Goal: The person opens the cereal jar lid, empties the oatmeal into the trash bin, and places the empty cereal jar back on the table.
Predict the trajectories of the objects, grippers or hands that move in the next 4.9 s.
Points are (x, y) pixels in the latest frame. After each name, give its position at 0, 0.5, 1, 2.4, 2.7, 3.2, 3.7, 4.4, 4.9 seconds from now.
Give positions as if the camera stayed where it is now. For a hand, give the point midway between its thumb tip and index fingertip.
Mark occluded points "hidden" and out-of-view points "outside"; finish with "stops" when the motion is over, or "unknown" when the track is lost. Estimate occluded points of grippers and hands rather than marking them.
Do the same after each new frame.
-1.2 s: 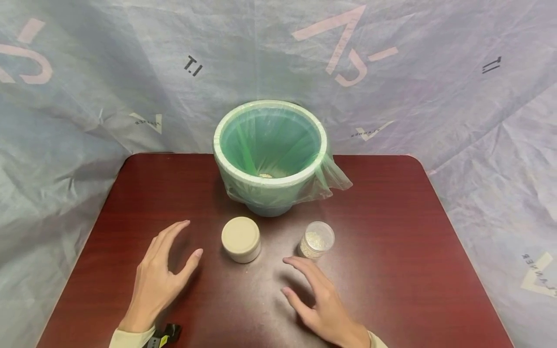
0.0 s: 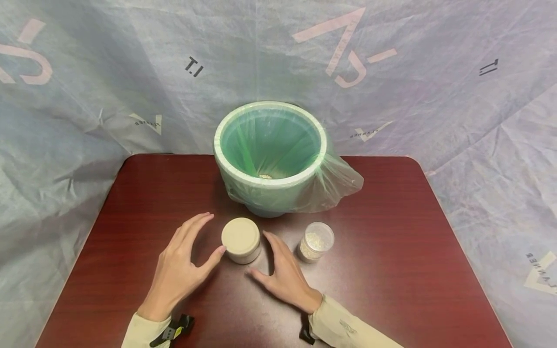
clear oatmeal jar: (244, 252) (244, 252) (245, 252) (243, 252) (243, 253) (242, 256) (241, 259) (242, 262) (242, 264)
beige round jar lid: (240, 237) (240, 237) (240, 237) (226, 247) (225, 248) (223, 251) (220, 254) (223, 257) (222, 260)
left hand: (218, 233) (232, 231) (242, 233) (237, 238) (236, 240) (230, 242) (229, 244) (234, 247) (235, 252)
right hand: (256, 251) (252, 245) (244, 247) (243, 256) (243, 257) (241, 261) (238, 264) stops

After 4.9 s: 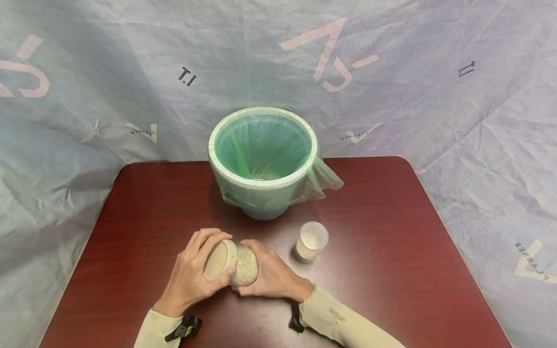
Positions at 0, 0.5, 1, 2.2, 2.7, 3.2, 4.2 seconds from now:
left hand: (232, 252) (230, 255) (232, 257) (228, 247) (231, 246) (239, 263) (233, 249)

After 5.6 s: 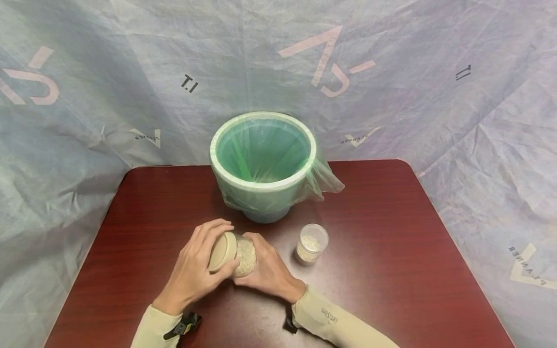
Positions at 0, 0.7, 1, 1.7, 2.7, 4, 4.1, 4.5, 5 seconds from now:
left hand: (235, 243) (232, 252) (230, 248) (226, 241) (227, 252) (228, 241) (228, 244) (229, 255) (228, 254)

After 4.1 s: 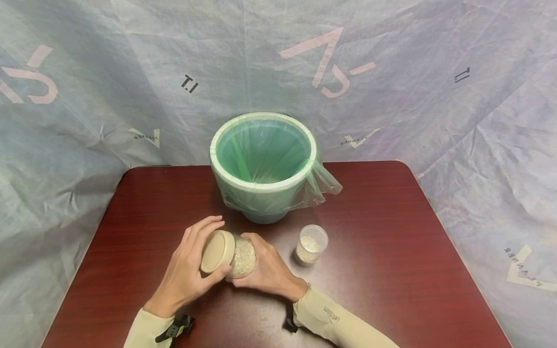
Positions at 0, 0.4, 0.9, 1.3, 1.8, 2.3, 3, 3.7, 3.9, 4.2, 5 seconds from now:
beige round jar lid: (218, 252) (216, 259) (216, 259) (217, 257) (215, 255) (214, 252) (213, 251) (210, 249) (207, 248) (195, 244) (202, 249)
left hand: (228, 245) (229, 255) (228, 254) (227, 249) (223, 244) (221, 242) (219, 241) (216, 241) (213, 239) (200, 234) (206, 244)

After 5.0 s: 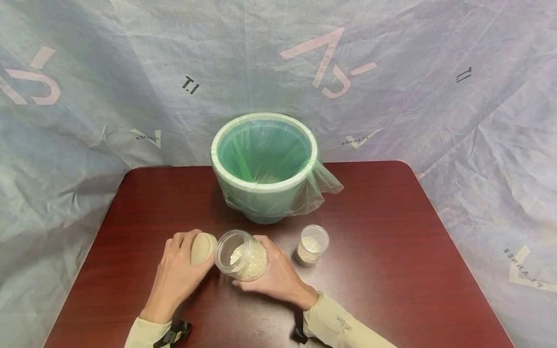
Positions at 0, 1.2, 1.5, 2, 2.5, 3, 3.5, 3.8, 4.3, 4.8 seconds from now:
clear oatmeal jar: (241, 256) (249, 245) (253, 241) (264, 231) (281, 208) (298, 176) (314, 140) (311, 130) (307, 125) (305, 121)
beige round jar lid: (203, 249) (209, 259) (211, 259) (212, 261) (212, 261) (212, 260) (211, 260) stops
left hand: (207, 244) (218, 253) (217, 253) (220, 256) (221, 256) (221, 255) (220, 255) (220, 255) (208, 237) (200, 179)
right hand: (241, 262) (247, 252) (251, 248) (260, 237) (276, 215) (292, 185) (311, 151) (310, 141) (308, 137) (306, 133)

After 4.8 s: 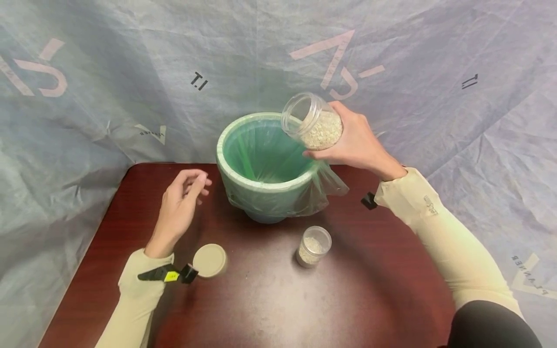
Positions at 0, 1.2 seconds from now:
left hand: (205, 176) (226, 155)

